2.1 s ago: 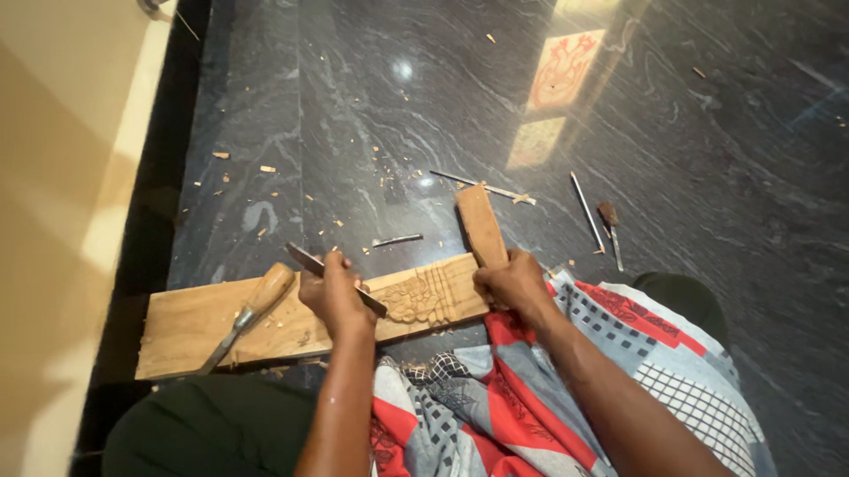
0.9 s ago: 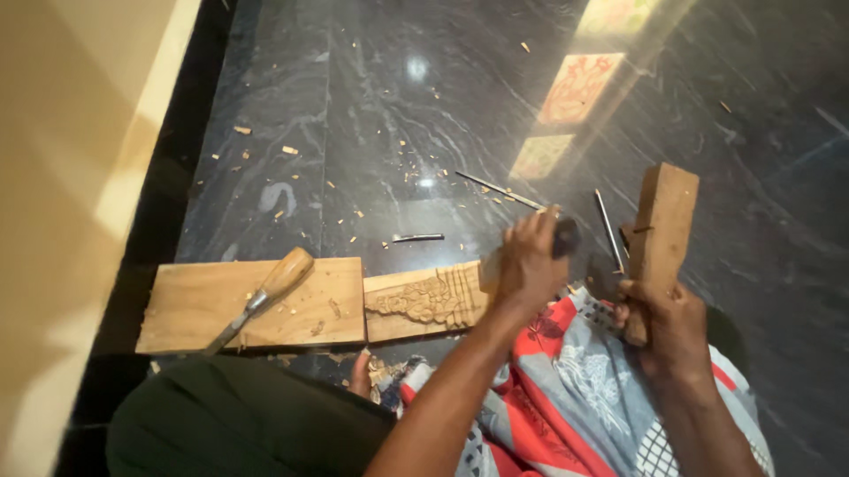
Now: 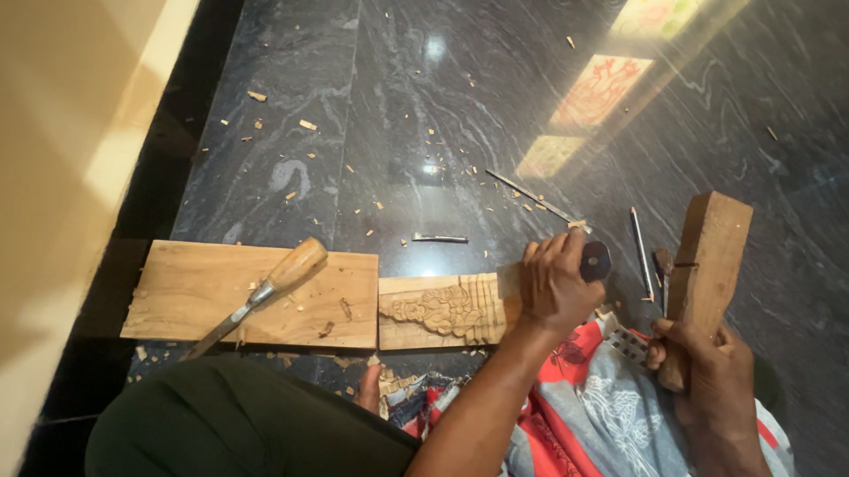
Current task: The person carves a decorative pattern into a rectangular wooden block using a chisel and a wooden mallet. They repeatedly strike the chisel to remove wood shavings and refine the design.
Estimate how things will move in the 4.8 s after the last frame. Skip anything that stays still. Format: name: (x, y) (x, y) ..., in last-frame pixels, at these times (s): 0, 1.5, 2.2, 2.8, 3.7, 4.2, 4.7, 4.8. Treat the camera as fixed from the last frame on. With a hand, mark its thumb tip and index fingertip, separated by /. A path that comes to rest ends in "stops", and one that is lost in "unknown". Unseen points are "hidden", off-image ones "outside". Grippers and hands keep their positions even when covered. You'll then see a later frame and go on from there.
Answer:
wooden block mallet: (702, 285) (785, 232) (818, 278) (848, 281) (814, 312) (816, 313) (799, 313) (802, 310)
wide flat metal chisel: (568, 269) (556, 268) (558, 269) (561, 270) (591, 319) (572, 302) (567, 284) (568, 285)
left hand: (593, 270)/(582, 249) (579, 257)/(571, 249) (579, 263)/(570, 254) (581, 263)/(572, 255) (632, 317)/(615, 309) (594, 302)/(585, 288) (586, 276)/(574, 271) (587, 274)/(575, 270)
right hand: (666, 325)/(667, 319) (715, 304)/(721, 306) (719, 302)/(756, 274) (736, 285)/(754, 279) (714, 349)/(739, 349) (716, 350)/(737, 355) (707, 351)/(737, 350) (714, 356)/(745, 354)

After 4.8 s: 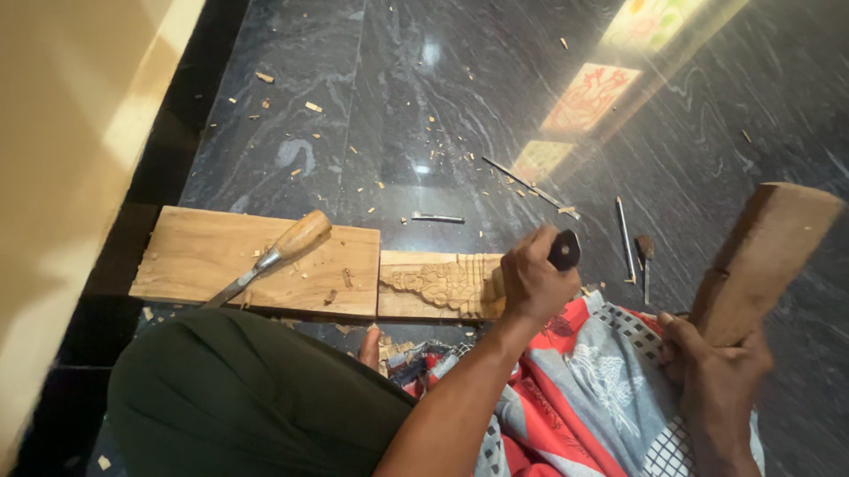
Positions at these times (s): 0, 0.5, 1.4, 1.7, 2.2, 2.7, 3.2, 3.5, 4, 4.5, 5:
wooden block mallet: (748, 281) (643, 260) (643, 269) (761, 241) (690, 269) (756, 276) (783, 259) (610, 245) (709, 251) (717, 252) (716, 251)
wide flat metal chisel: (549, 261) (547, 273) (547, 274) (547, 273) (532, 265) (560, 266) (543, 249) (543, 253) (435, 185) (463, 226) (457, 237)
left hand: (566, 252)/(556, 248) (568, 263)/(558, 257) (573, 268)/(560, 258) (571, 267)/(558, 260) (553, 255)/(545, 251) (583, 259)/(575, 253) (561, 239)/(555, 235) (560, 241)/(553, 237) (430, 165)/(411, 147) (444, 192)/(446, 182) (465, 220)/(458, 195)
right hand: (675, 324)/(701, 322) (656, 333)/(679, 302) (658, 336)/(685, 315) (670, 297)/(690, 291) (641, 314)/(676, 302) (673, 314)/(701, 318) (719, 285)/(726, 281) (626, 290)/(654, 267) (647, 292)/(671, 283) (653, 297)/(679, 274) (654, 299)/(674, 283)

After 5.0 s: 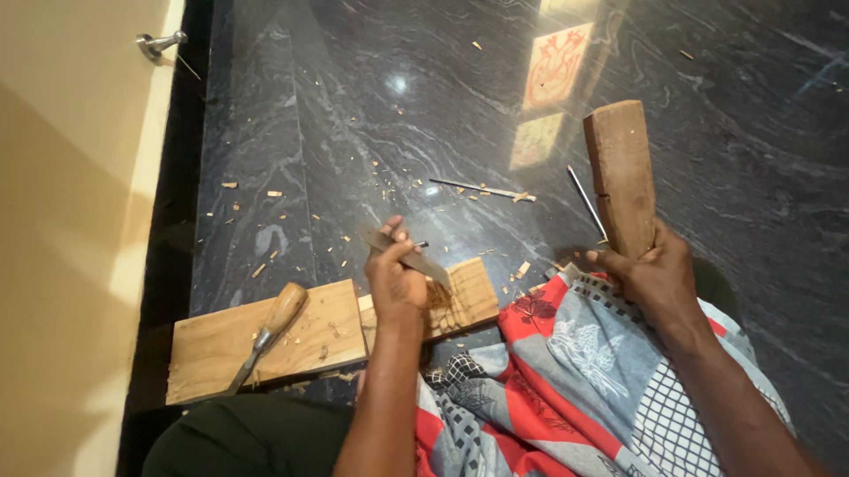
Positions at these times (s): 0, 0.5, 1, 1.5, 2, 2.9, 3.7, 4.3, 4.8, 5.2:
wooden block mallet: (624, 192) (619, 191) (632, 174) (473, 214) (540, 228) (504, 242) (504, 242) (511, 245) (561, 132) (460, 222)
wide flat metal chisel: (406, 257) (420, 257) (426, 250) (436, 254) (379, 249) (358, 241) (356, 253) (423, 252) (439, 238) (442, 253)
left hand: (407, 240)/(395, 220) (432, 246)/(425, 233) (447, 249)/(448, 232) (448, 248)/(453, 242) (380, 237)/(371, 212) (366, 220)/(379, 221) (344, 222)/(356, 217) (428, 225)/(432, 217) (451, 223)/(456, 223) (456, 226)/(454, 224)
right hand: (592, 254)/(611, 231) (591, 255)/(613, 222) (591, 239)/(632, 192) (540, 237)/(535, 211) (538, 283)/(552, 266) (501, 314)/(484, 275) (485, 326)/(489, 309) (512, 278)/(531, 262) (531, 202)/(570, 165) (521, 228)/(520, 212)

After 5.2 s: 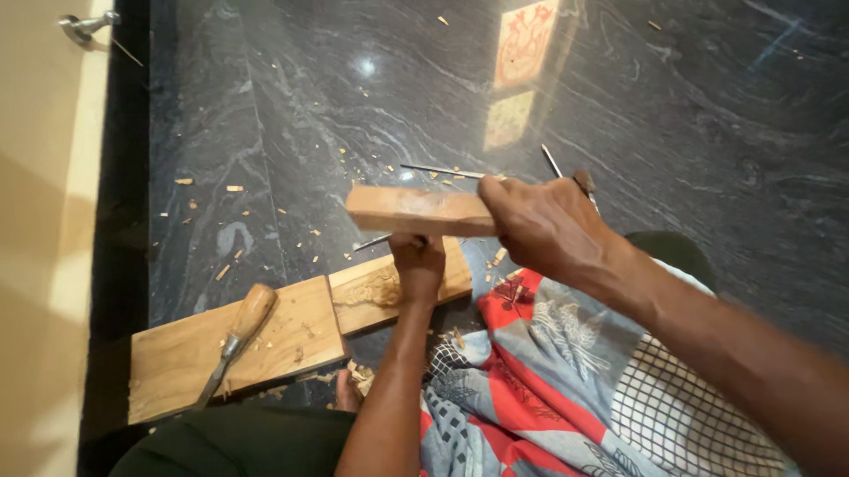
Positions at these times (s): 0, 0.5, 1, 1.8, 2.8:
wooden block mallet: (435, 212) (524, 195) (533, 182) (518, 150) (735, 116)
wide flat metal chisel: (419, 244) (399, 243) (411, 239) (392, 250) (411, 257)
left hand: (433, 214)/(430, 212) (400, 215)/(405, 210) (423, 221)/(431, 219) (397, 222)/(403, 221) (427, 239)/(435, 240)
right hand: (500, 214)/(498, 198) (513, 263)/(521, 233) (518, 252)/(531, 219) (518, 236)/(550, 197) (620, 161)/(641, 165)

